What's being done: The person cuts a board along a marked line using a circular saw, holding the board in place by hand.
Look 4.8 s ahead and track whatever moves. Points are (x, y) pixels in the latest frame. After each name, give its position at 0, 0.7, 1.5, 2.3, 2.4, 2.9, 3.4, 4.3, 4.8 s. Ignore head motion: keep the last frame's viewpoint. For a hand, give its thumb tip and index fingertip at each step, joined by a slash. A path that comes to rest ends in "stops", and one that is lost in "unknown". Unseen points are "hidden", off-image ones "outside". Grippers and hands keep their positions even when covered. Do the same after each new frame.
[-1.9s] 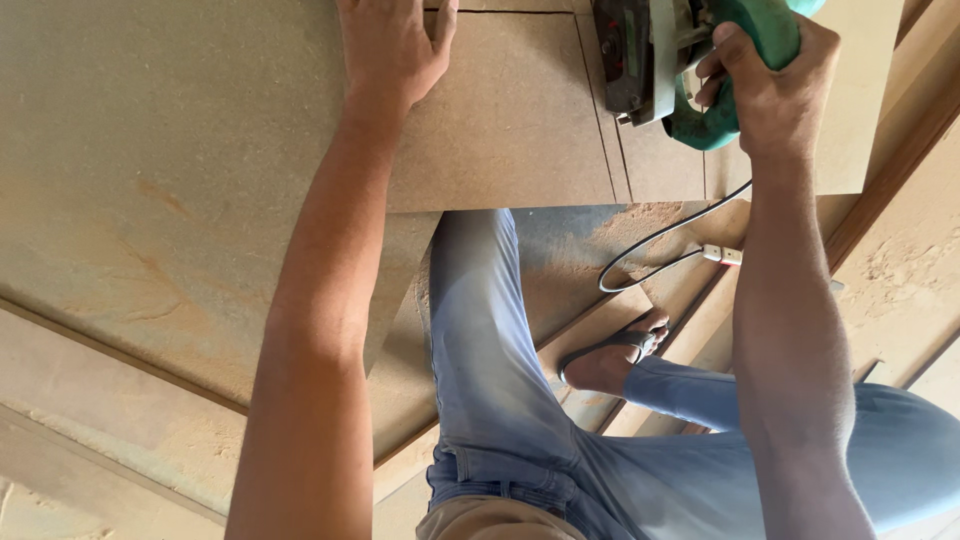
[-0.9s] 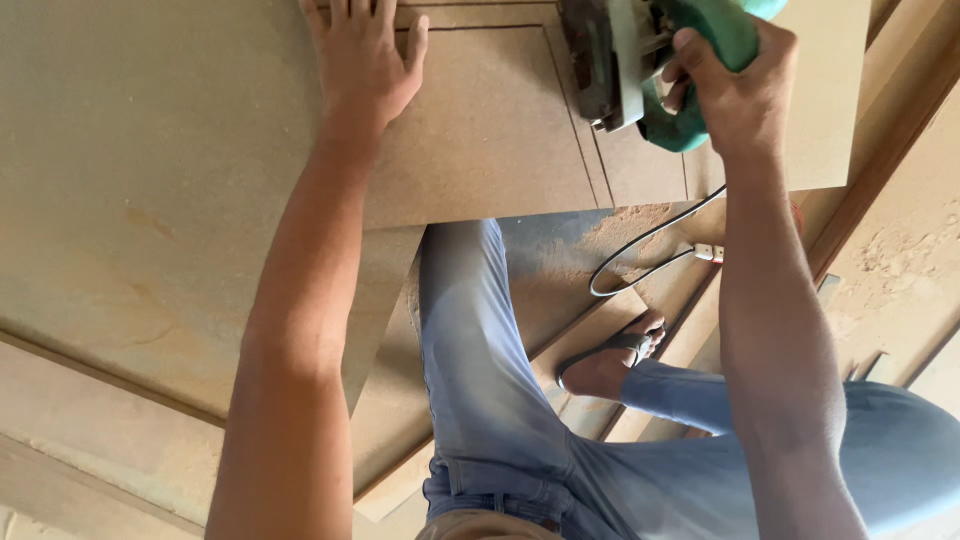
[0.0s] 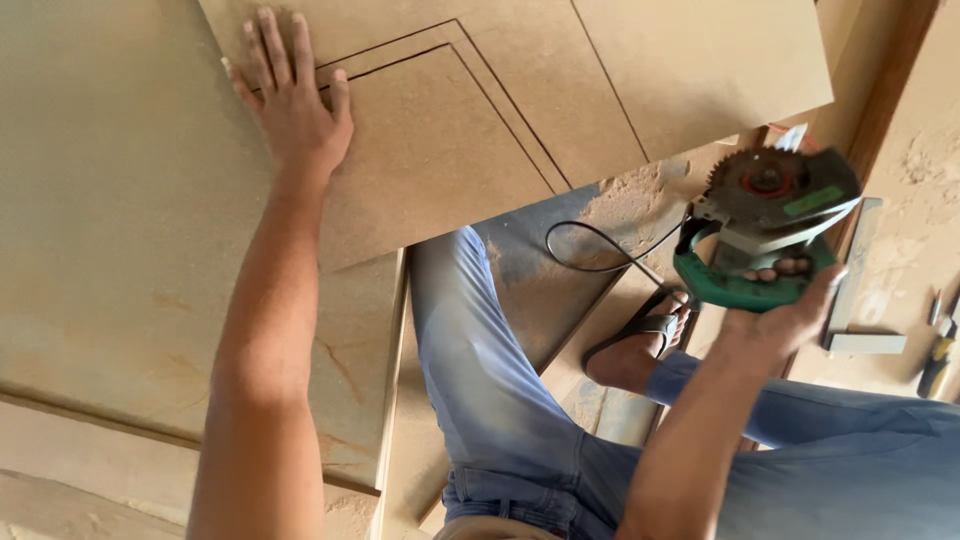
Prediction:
green circular saw: (765, 225) (722, 258) (731, 230) stops
MDF board with cut lines: (502, 78) (504, 88) outside (476, 4) (483, 9) (486, 72) (485, 77) (466, 68) (461, 72)
left hand: (339, 68)/(297, 15) (338, 69)/(299, 14) (296, 51)/outside (301, 35)/outside (303, 38)/outside (309, 56)/(281, 1) (308, 66)/(283, 10) (289, 65)/(269, 3) (284, 59)/outside
right hand: (846, 270)/(806, 269) (767, 284)/(750, 274) (690, 99)/(670, 117) (697, 90)/(676, 116) (696, 97)/(674, 121) (667, 163)/(645, 179) (650, 189)/(624, 196) (612, 229)/(589, 239) (597, 245)/(574, 251)

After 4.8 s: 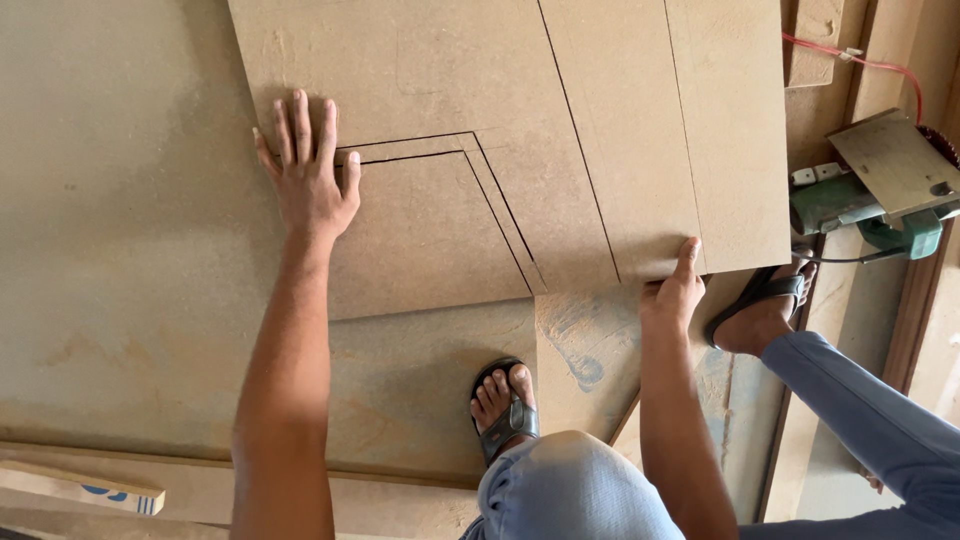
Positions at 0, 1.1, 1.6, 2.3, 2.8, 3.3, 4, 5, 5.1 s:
left hand: (354, 153)/(329, 103) (350, 140)/(324, 89) (349, 138)/(325, 87) stops

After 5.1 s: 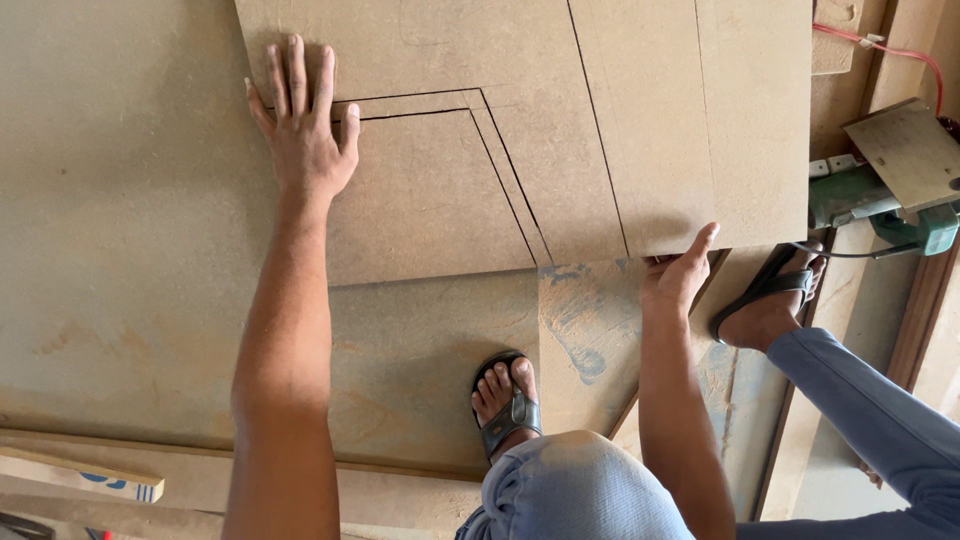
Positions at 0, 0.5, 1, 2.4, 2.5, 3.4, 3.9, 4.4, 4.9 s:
right hand: (717, 229)/(684, 226) (716, 228)/(680, 229) (720, 227)/(681, 232) (721, 232)/(689, 227) (720, 231)/(687, 229) (721, 228)/(685, 228) (723, 231)/(693, 225) (766, 241)/(756, 247) (823, 194)/(851, 189)

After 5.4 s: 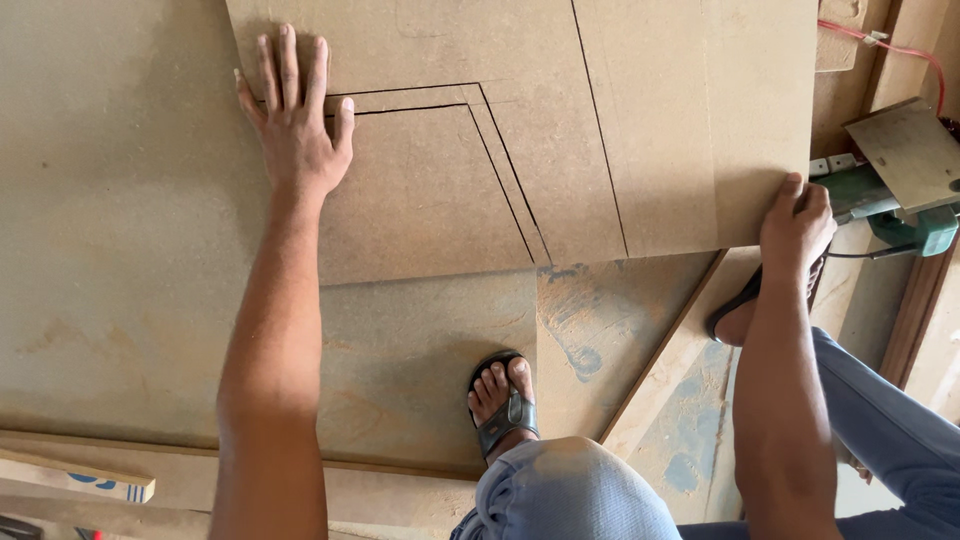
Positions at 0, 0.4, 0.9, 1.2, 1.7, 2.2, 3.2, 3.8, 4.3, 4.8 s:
MDF board with cut lines: (525, 72) (527, 71) (530, 74) (531, 72) (530, 70) (530, 69) (523, 76) (385, 91) stops
left hand: (346, 98)/(320, 40) (347, 97)/(320, 40) (347, 96)/(320, 38) (347, 97)/(319, 39) (343, 87)/(316, 26) (343, 86)/(318, 26) (339, 79)/(311, 22) (347, 129)/(297, 86) (473, 146)/(501, 129) (465, 210)/(454, 162)
right hand: (796, 176)/(791, 197) (795, 176)/(792, 196) (794, 175)/(791, 196) (795, 175)/(792, 193) (786, 185)/(782, 206) (785, 186)/(782, 203) (796, 179)/(792, 197) (761, 107)/(790, 98) (467, 195)/(460, 151) (467, 207)/(440, 196)

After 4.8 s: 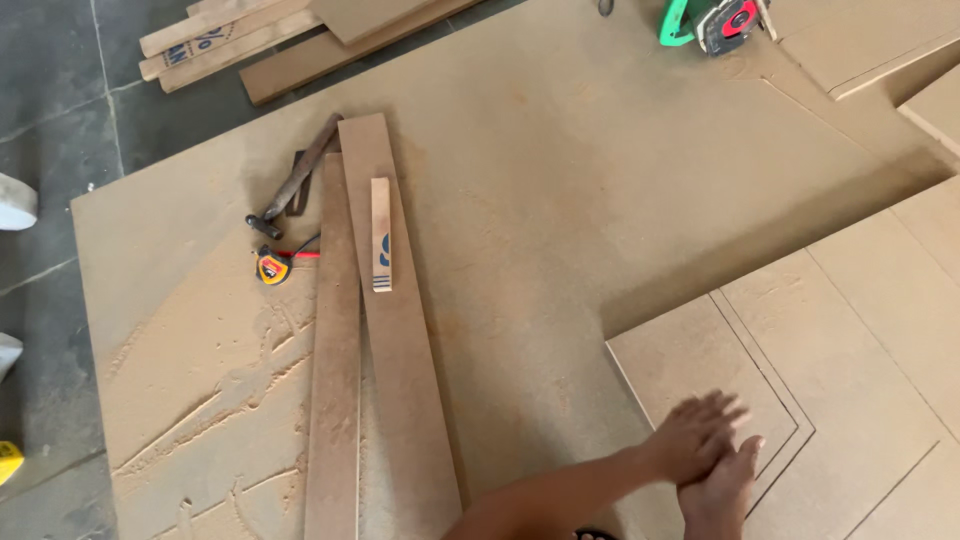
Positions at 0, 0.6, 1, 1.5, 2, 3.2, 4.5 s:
MDF board with cut lines: (855, 375) (855, 375) (855, 375) (855, 375) (855, 375) (904, 458) (882, 451)
left hand: (735, 431)/(748, 405) (759, 416)/(766, 429) (754, 409)/(757, 437) (777, 440)/(798, 450) (783, 502)/(814, 484) (747, 427)/(786, 406) (711, 527)/(753, 466)
right hand: (762, 437)/(713, 403) (805, 452)/(755, 406) (757, 445)/(756, 413) (778, 469)/(794, 429) (791, 479)/(758, 434) (758, 448)/(793, 440) outside

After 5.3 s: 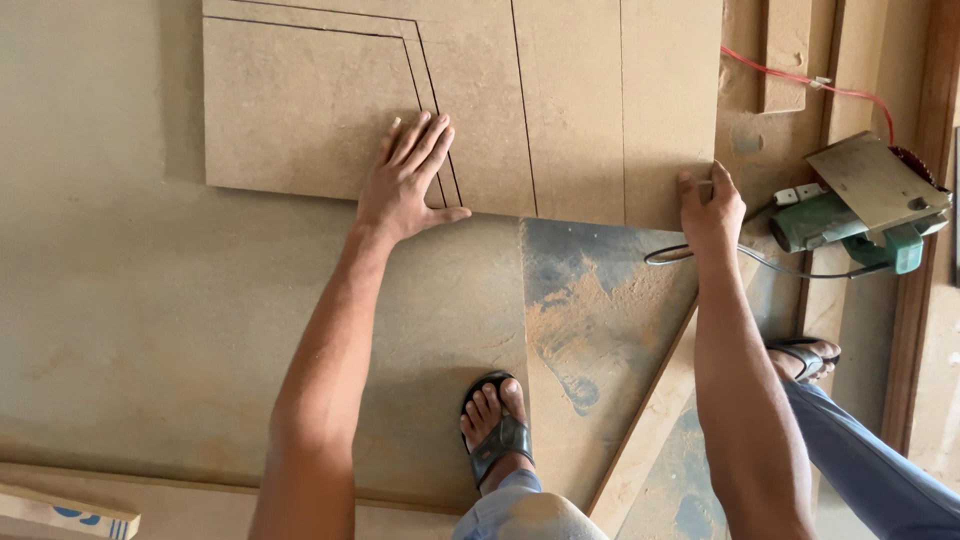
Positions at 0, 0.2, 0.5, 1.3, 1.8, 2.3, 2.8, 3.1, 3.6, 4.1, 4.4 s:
green circular saw: (862, 207) (862, 207) (862, 207) (862, 207) (862, 207) (862, 207) (862, 207) (862, 207) (862, 207) (862, 207) (845, 224)
MDF board with cut lines: (473, 52) (465, 45) (463, 46) (469, 66) (469, 64) (468, 63) (466, 67) (465, 66) (467, 69) (472, 57) (489, 20)
left hand: (473, 218)/(450, 126) (469, 214)/(447, 120) (468, 208)/(447, 114) (469, 206)/(448, 113) (470, 207)/(448, 111) (469, 207)/(446, 114) (468, 208)/(444, 114) (467, 208)/(444, 115) (467, 208)/(443, 116) (470, 190)/(436, 101) (472, 161)/(443, 109)
right hand: (685, 175)/(713, 161) (683, 170)/(712, 157) (682, 167)/(707, 156) (686, 164)/(704, 156) (679, 163)/(711, 151) (559, 220)/(584, 184) (547, 225)/(572, 191) (547, 226)/(572, 191) (540, 231)/(558, 193) (885, 265)/(876, 260) (915, 254)/(864, 234)

